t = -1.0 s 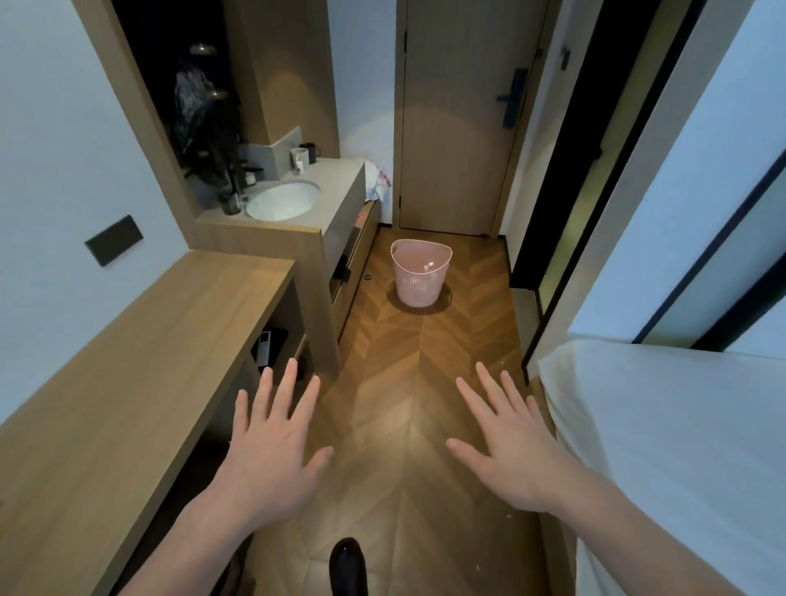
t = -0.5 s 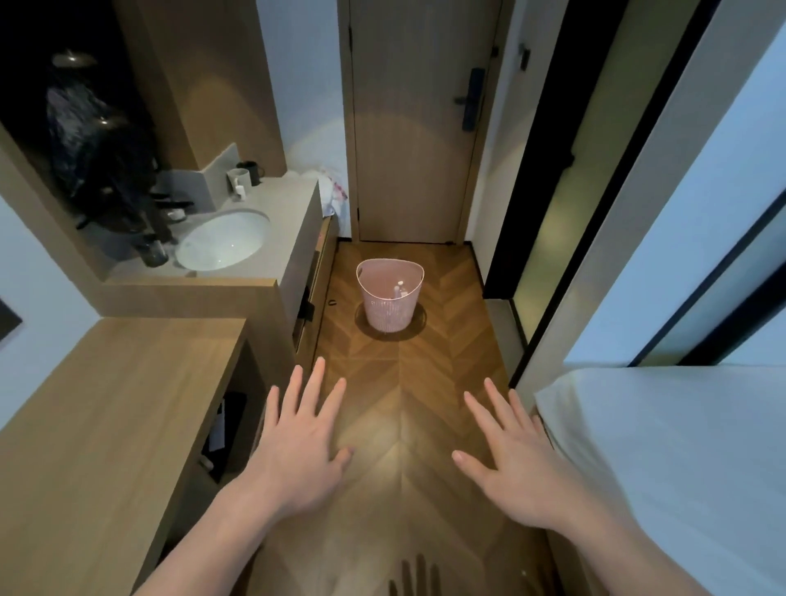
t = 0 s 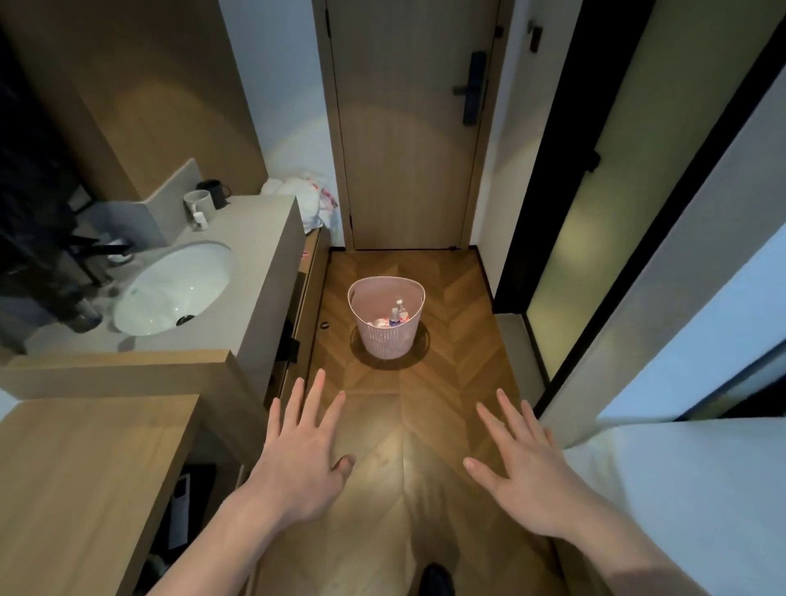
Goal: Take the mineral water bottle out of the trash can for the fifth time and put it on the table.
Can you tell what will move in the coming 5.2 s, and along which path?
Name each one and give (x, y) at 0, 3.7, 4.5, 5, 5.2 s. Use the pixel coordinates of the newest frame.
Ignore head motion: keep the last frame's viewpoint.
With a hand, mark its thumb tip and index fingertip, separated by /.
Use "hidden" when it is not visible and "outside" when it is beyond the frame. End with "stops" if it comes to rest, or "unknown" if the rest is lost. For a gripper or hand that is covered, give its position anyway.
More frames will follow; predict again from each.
blue-label water bottle: hidden (378, 312) (363, 202) (363, 216) (364, 240)
blue-label water bottle: hidden (387, 285) (386, 196) (367, 206) (356, 227)
left hand: (359, 444)/(345, 379) (374, 313)/(378, 316) (364, 201)/(365, 204) (358, 217)/(357, 210) (356, 239)/(355, 233)
right hand: (463, 454)/(475, 397) (391, 283)/(387, 283) (386, 196)/(381, 200) (364, 210)/(358, 209) (351, 229)/(344, 228)

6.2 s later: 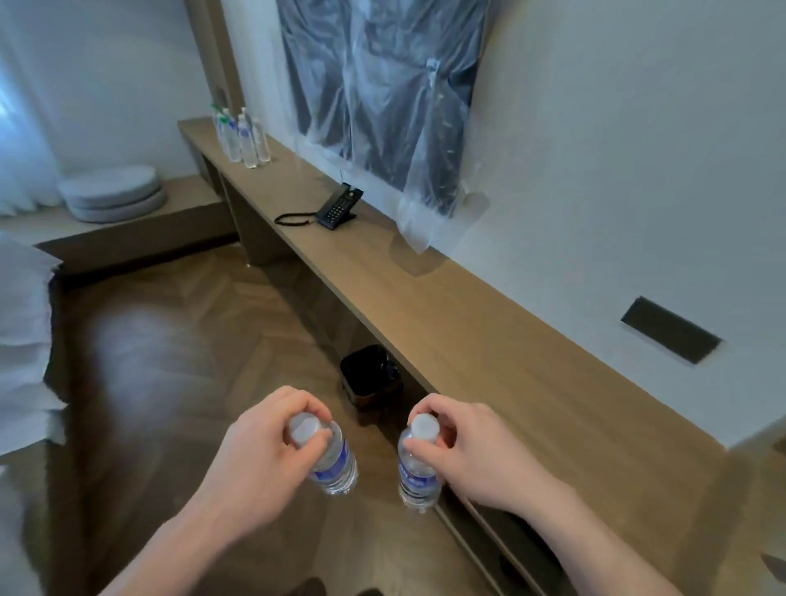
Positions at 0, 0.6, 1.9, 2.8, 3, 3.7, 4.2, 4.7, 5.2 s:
blue-label water bottle: (327, 455) (181, 318) (144, 167) (133, 122) (142, 119) (182, 110) (209, 121) stops
blue-label water bottle: (420, 466) (250, 289) (194, 149) (172, 112) (178, 110) (211, 111) (222, 123) (224, 124) (217, 116)
left hand: (324, 434)/(328, 428) (175, 285)/(174, 274) (139, 141)/(136, 132) (130, 101)/(127, 95) (140, 100)/(137, 94) (181, 94)/(178, 89) (208, 110)/(207, 105) (214, 112)/(214, 107) (199, 95)/(204, 89)
right hand: (405, 437)/(416, 429) (239, 270)/(246, 267) (184, 136)/(189, 136) (168, 102)/(172, 102) (177, 102)/(180, 102) (210, 107)/(213, 108) (224, 121)/(228, 122) (225, 121)/(230, 122) (216, 114)/(228, 113)

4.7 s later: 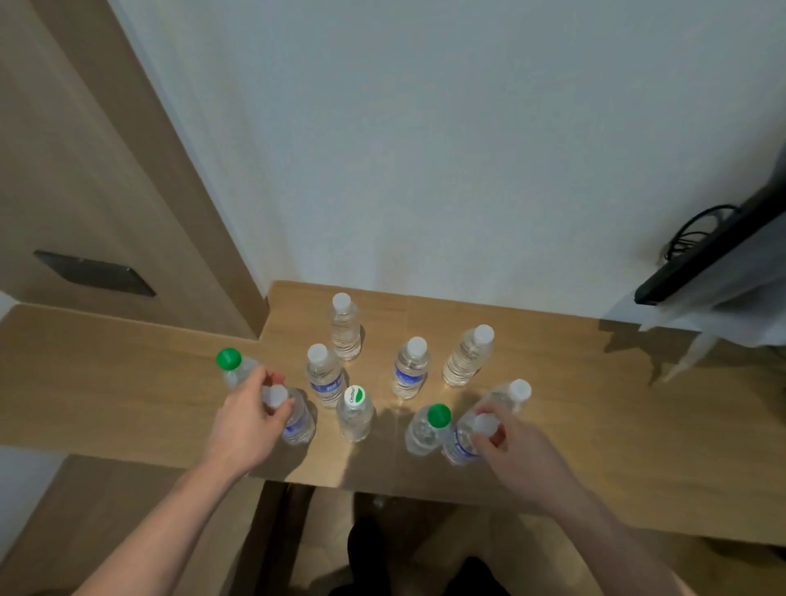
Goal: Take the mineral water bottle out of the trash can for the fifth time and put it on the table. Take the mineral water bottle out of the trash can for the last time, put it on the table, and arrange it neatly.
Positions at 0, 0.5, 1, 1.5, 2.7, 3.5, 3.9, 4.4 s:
left hand: (294, 398)/(283, 385) (310, 435)/(304, 394) outside/(688, 531) outside unknown
right hand: (474, 432)/(473, 413) (484, 454)/(490, 410) outside outside unknown

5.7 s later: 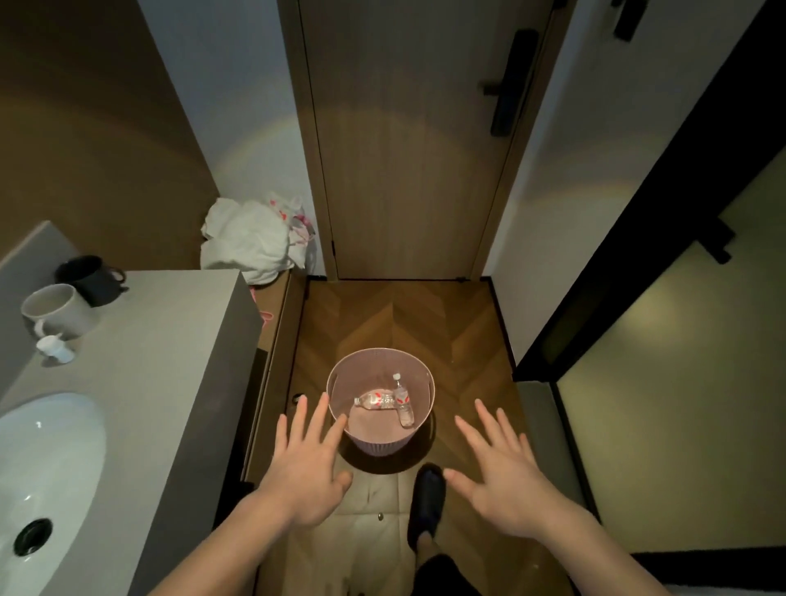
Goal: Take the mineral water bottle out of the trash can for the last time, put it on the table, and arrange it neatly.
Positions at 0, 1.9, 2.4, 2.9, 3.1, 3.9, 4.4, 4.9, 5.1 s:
red-label water bottle: (377, 399) hidden (379, 385) (355, 325) (347, 286) (324, 303) outside hidden hidden
red-label water bottle: (403, 402) (396, 391) (404, 401) (393, 331) (389, 304) (366, 304) outside hidden hidden
right hand: (441, 461)/(454, 406) (390, 390)/(399, 385) (405, 398)/(414, 389) (389, 325)/(394, 321) (383, 297)/(388, 297) (356, 313)/(346, 301) outside unknown

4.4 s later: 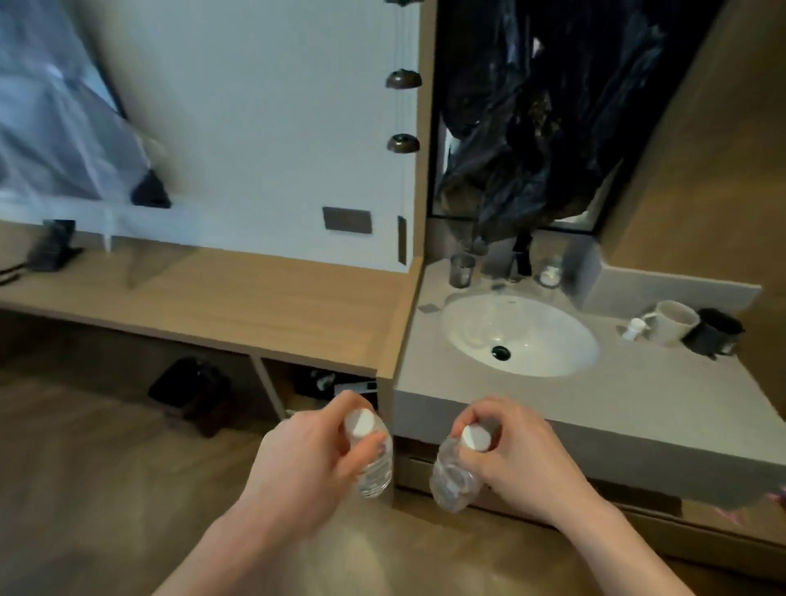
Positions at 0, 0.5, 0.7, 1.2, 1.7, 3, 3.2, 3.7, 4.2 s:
red-label water bottle: (370, 453) (67, 418) (31, 389) outside outside outside outside outside outside
red-label water bottle: (459, 469) (177, 398) (139, 362) (25, 306) outside outside outside outside outside
left hand: (385, 431)/(374, 418) (55, 375)/(40, 380) (15, 348)/outside outside outside outside outside outside outside
right hand: (456, 449)/(458, 441) (161, 366)/(150, 358) (123, 336)/(104, 330) outside outside outside outside outside outside

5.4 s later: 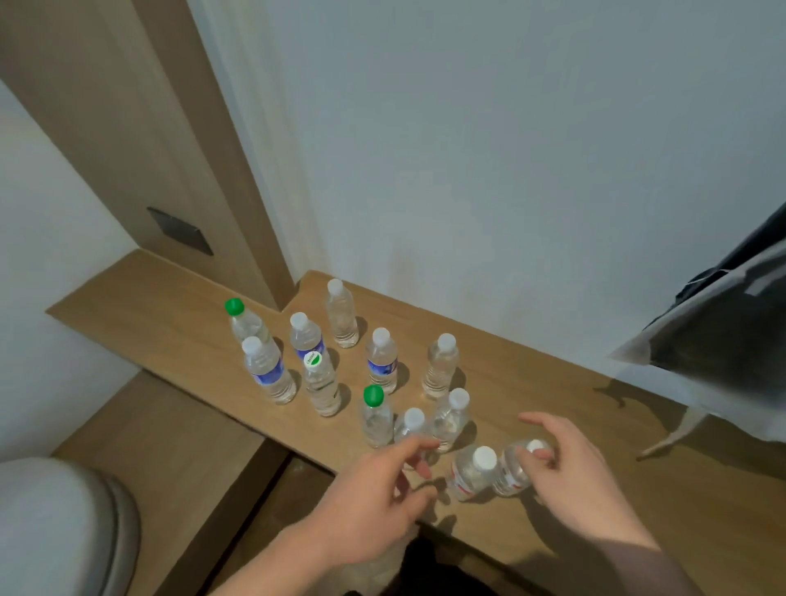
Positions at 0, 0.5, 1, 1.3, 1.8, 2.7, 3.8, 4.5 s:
blue-label water bottle: (268, 370) (268, 370) (268, 370) (268, 370) (267, 366) (258, 210) (328, 254) (307, 229)
red-label water bottle: (519, 467) (506, 445) stops
blue-label water bottle: (308, 340) (308, 340) (308, 340) (308, 340) (298, 341) (294, 192) (343, 253) (324, 233)
left hand: (438, 486)/(443, 438) (250, 350)/(250, 329) (228, 297)/(229, 290) (228, 296)/(232, 277) (262, 350)/(265, 337) (266, 183)/(261, 175) (327, 240)/(338, 232) (311, 253)/(319, 239)
right hand: (514, 445)/(513, 413) (386, 356)/(377, 333) (322, 322)/(318, 302) (318, 319)/(320, 300) (293, 330)/(297, 313) (300, 162)/(318, 166) (353, 243)/(366, 247) (377, 272)/(374, 264)

